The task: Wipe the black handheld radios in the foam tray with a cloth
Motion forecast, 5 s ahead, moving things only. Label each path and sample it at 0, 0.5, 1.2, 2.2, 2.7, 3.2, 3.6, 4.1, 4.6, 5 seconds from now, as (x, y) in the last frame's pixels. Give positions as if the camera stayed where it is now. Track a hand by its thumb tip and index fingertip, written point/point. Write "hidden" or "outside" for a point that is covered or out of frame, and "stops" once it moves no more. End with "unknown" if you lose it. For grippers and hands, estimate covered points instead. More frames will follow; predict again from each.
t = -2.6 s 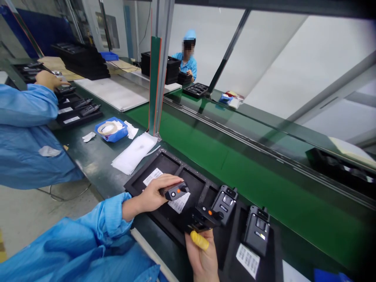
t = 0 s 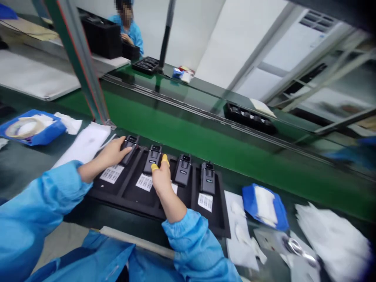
black handheld radio: (207, 178) (207, 178) (213, 175) (213, 195) (214, 210) (214, 211) (213, 213) (213, 212) (215, 210) (214, 213)
small white wiping cloth: (241, 233) (241, 233) (255, 231) (276, 217) (225, 202) (225, 202) (221, 204) (222, 201) (226, 202) (222, 203)
left hand: (134, 147)/(128, 138) (159, 198)/(168, 186) (217, 183)/(216, 160) (212, 209)/(228, 189) (211, 220)/(228, 203) stops

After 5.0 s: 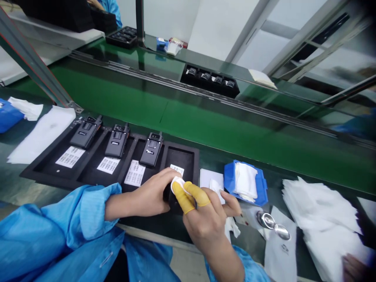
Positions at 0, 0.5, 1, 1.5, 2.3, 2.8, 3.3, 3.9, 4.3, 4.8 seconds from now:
black handheld radio: (152, 150) (152, 150) (152, 150) (152, 150) (152, 150) (152, 150) (152, 150) (148, 149) (133, 183) (132, 180)
black handheld radio: (172, 195) (172, 195) (175, 194) (170, 187) (176, 195) (175, 187) (181, 157) stops
small white wiping cloth: (177, 184) (178, 184) (259, 202) (267, 216) (189, 187) (196, 186) (185, 190) (191, 190) (161, 173) (152, 170)
left hand: (167, 202)/(183, 186) (168, 202)/(183, 187) (171, 200)/(184, 187) (168, 194)/(182, 180) (172, 203)/(185, 189) (169, 198)/(184, 177) (190, 157)/(180, 129) (157, 157)/(151, 128) (136, 194)/(153, 172) (135, 191)/(150, 172)
right hand: (200, 202)/(181, 193) (199, 204)/(181, 199) (267, 226)/(258, 215) (284, 239)/(271, 234) (207, 207)/(190, 204) (208, 203)/(195, 192) (191, 203)/(184, 190) (196, 201)/(190, 188) (173, 188)/(158, 176) (166, 184)/(150, 177)

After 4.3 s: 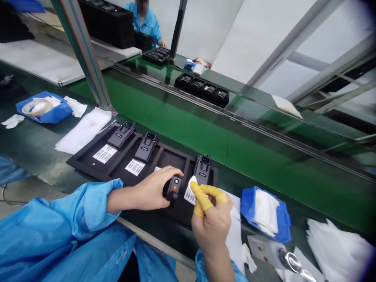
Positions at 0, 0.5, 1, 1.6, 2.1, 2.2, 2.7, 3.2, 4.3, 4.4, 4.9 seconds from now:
black handheld radio: (146, 147) (146, 147) (146, 147) (146, 147) (146, 147) (146, 147) (146, 147) (146, 147) (137, 166) (134, 169) (130, 174)
black handheld radio: (173, 188) (170, 185) (169, 189) (168, 191) (170, 189) (167, 191) (170, 190) (175, 158) (170, 159) stops
small white wiping cloth: (193, 183) (183, 179) (177, 180) (176, 182) (184, 183) (173, 181) (183, 178) (191, 192) (187, 178) (167, 169) (136, 165)
left hand: (165, 198)/(183, 181) (163, 195)/(181, 180) (165, 196)/(180, 182) (164, 197)/(180, 182) (164, 198)/(181, 182) (164, 198)/(180, 182) (164, 198)/(181, 183) (187, 164)/(180, 134) (130, 178)/(142, 157) (128, 181)/(141, 161) (126, 183)/(140, 165)
right hand: (202, 200)/(191, 186) (197, 195)/(182, 185) (195, 194)/(180, 186) (194, 196)/(178, 187) (198, 196)/(184, 188) (193, 195)/(179, 188) (197, 196)/(183, 187) (199, 209)/(191, 199) (192, 191)/(184, 183) (179, 183)/(168, 174) (150, 177)/(137, 174)

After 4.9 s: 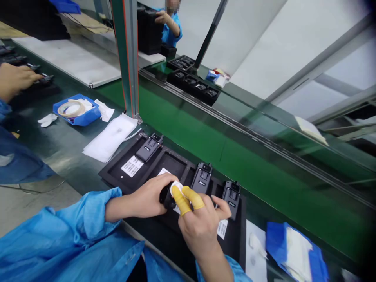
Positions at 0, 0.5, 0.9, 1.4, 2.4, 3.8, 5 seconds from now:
black handheld radio: (149, 147) (149, 147) (149, 147) (149, 147) (149, 147) (150, 163) (144, 172)
black handheld radio: (168, 196) (170, 195) (169, 197) (170, 197) (173, 192) (173, 157) (173, 157)
small white wiping cloth: (176, 188) (184, 184) (173, 186) (177, 184) (199, 202) (194, 209) (153, 160)
left hand: (162, 204)/(179, 187) (162, 204)/(179, 187) (169, 208)/(180, 186) (169, 206)/(178, 189) (172, 202)/(181, 183) (148, 174)/(157, 153) (141, 181)/(152, 163)
right hand: (194, 205)/(178, 198) (198, 203)/(185, 195) (189, 207)/(174, 199) (192, 201)/(177, 194) (210, 221)/(201, 217) (203, 223)/(195, 216) (163, 172)/(152, 168)

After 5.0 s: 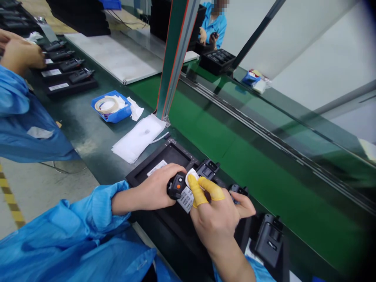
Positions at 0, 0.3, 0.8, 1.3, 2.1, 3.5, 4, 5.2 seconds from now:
black handheld radio: (176, 186) (177, 187) (178, 185) (178, 186) (178, 184) (175, 186) (177, 186) (184, 144)
small white wiping cloth: (192, 176) (186, 182) (192, 173) (199, 173) (199, 175) (184, 174) (193, 176) outside
left hand: (172, 196)/(187, 177) (174, 196)/(188, 178) (173, 195)/(189, 178) (174, 195)/(189, 177) (173, 196)/(188, 177) (172, 196)/(188, 177) (173, 197)/(189, 179) (218, 156)/(202, 148)
right hand: (203, 194)/(190, 186) (202, 199)/(189, 197) (205, 192)/(191, 184) (209, 191)/(195, 180) (211, 195)/(195, 185) (204, 193)/(189, 183) (207, 192)/(192, 183) outside

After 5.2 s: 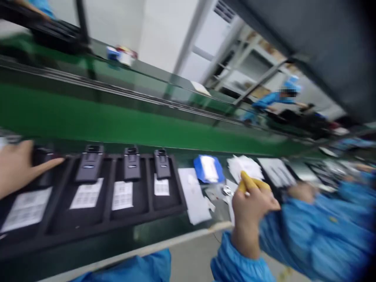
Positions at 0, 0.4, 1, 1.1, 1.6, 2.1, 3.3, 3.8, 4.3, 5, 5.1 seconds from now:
black handheld radio: (40, 164) (31, 180) stops
small white wiping cloth: (242, 173) (188, 165) (106, 153) (90, 151) (44, 162) (45, 160) (70, 158) (51, 166) (45, 160) (61, 161) (69, 157)

